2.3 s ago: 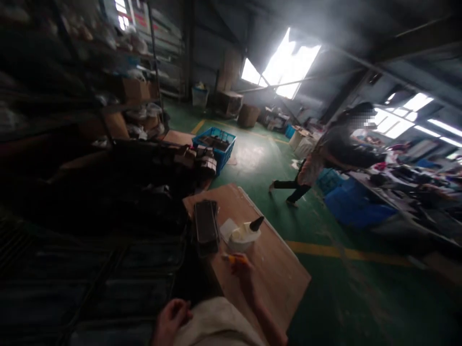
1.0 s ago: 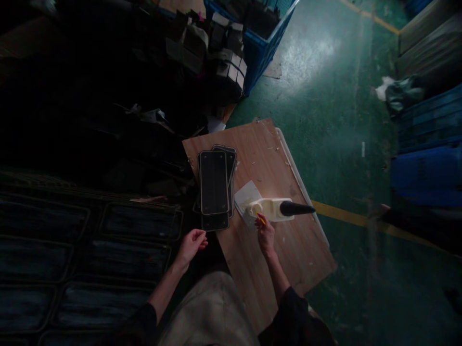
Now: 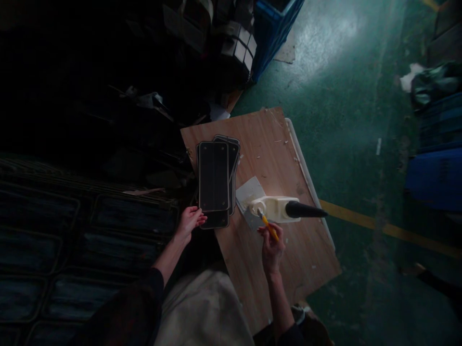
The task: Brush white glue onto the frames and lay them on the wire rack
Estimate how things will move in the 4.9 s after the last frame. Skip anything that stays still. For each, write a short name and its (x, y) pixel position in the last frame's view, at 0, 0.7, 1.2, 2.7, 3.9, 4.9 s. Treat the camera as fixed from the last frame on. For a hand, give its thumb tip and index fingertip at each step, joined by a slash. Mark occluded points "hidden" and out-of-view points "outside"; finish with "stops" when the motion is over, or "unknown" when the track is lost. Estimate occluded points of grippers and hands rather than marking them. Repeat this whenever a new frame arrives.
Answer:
yellow-handled glue brush: (269, 226) (269, 234) (262, 223) (213, 200) (204, 188) (211, 175)
right hand: (267, 231)/(270, 226) (272, 233)/(274, 235) (263, 230)/(268, 224) (216, 201)/(212, 200) (208, 195)/(203, 191) (217, 183)/(212, 180)

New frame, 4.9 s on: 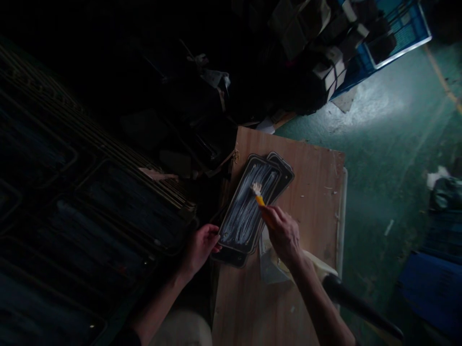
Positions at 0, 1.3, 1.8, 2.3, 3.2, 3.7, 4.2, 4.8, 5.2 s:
yellow-handled glue brush: (261, 203) hidden hidden (295, 261) (271, 205) (277, 206) (248, 264) (278, 177) (255, 229)
black panel frame with tan edge: (250, 204) (265, 219) (86, 136) (22, 136) stops
black panel frame with tan edge: hidden (240, 205) (240, 205) (240, 205) (254, 207) (255, 208) (255, 207) stops
left hand: (222, 235)/(219, 232) (231, 277)/(242, 252) outside (11, 189)/(4, 191) (229, 236)/(221, 239) (230, 237)/(222, 241) (228, 235)/(221, 238) stops

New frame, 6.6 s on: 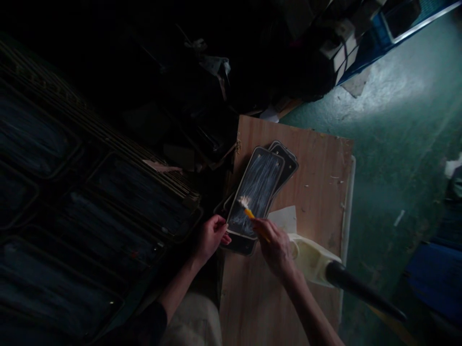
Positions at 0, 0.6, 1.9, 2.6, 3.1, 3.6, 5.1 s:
yellow-handled glue brush: (251, 216) (266, 241) (287, 203) (295, 259) (300, 263) (304, 269) (302, 284)
black panel frame with tan edge: (255, 193) (255, 192) (256, 196) (259, 201) (165, 245) (92, 245) (89, 243)
black panel frame with tan edge: hidden hidden hidden hidden (222, 228) (222, 228) (287, 232)
left hand: (229, 223)/(226, 224) (232, 224)/(228, 225) (233, 224)/(229, 225) (242, 233)/(240, 226) outside/(137, 306) (113, 306)/(110, 297) (231, 240)/(225, 240)
right hand: (258, 229)/(251, 221) (277, 243)/(272, 235) (294, 208)/(293, 201) (292, 272)/(292, 259) unknown

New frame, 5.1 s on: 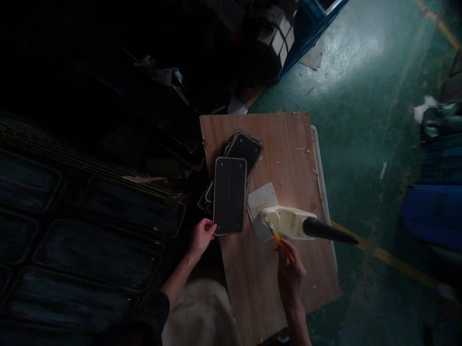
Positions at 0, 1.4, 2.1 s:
yellow-handled glue brush: (279, 240) (247, 168) (232, 236)
black panel frame with tan edge: (230, 195) (210, 184) (203, 184)
right hand: (280, 250)/(281, 241) (250, 178)/(246, 171) (239, 247)/(233, 242)

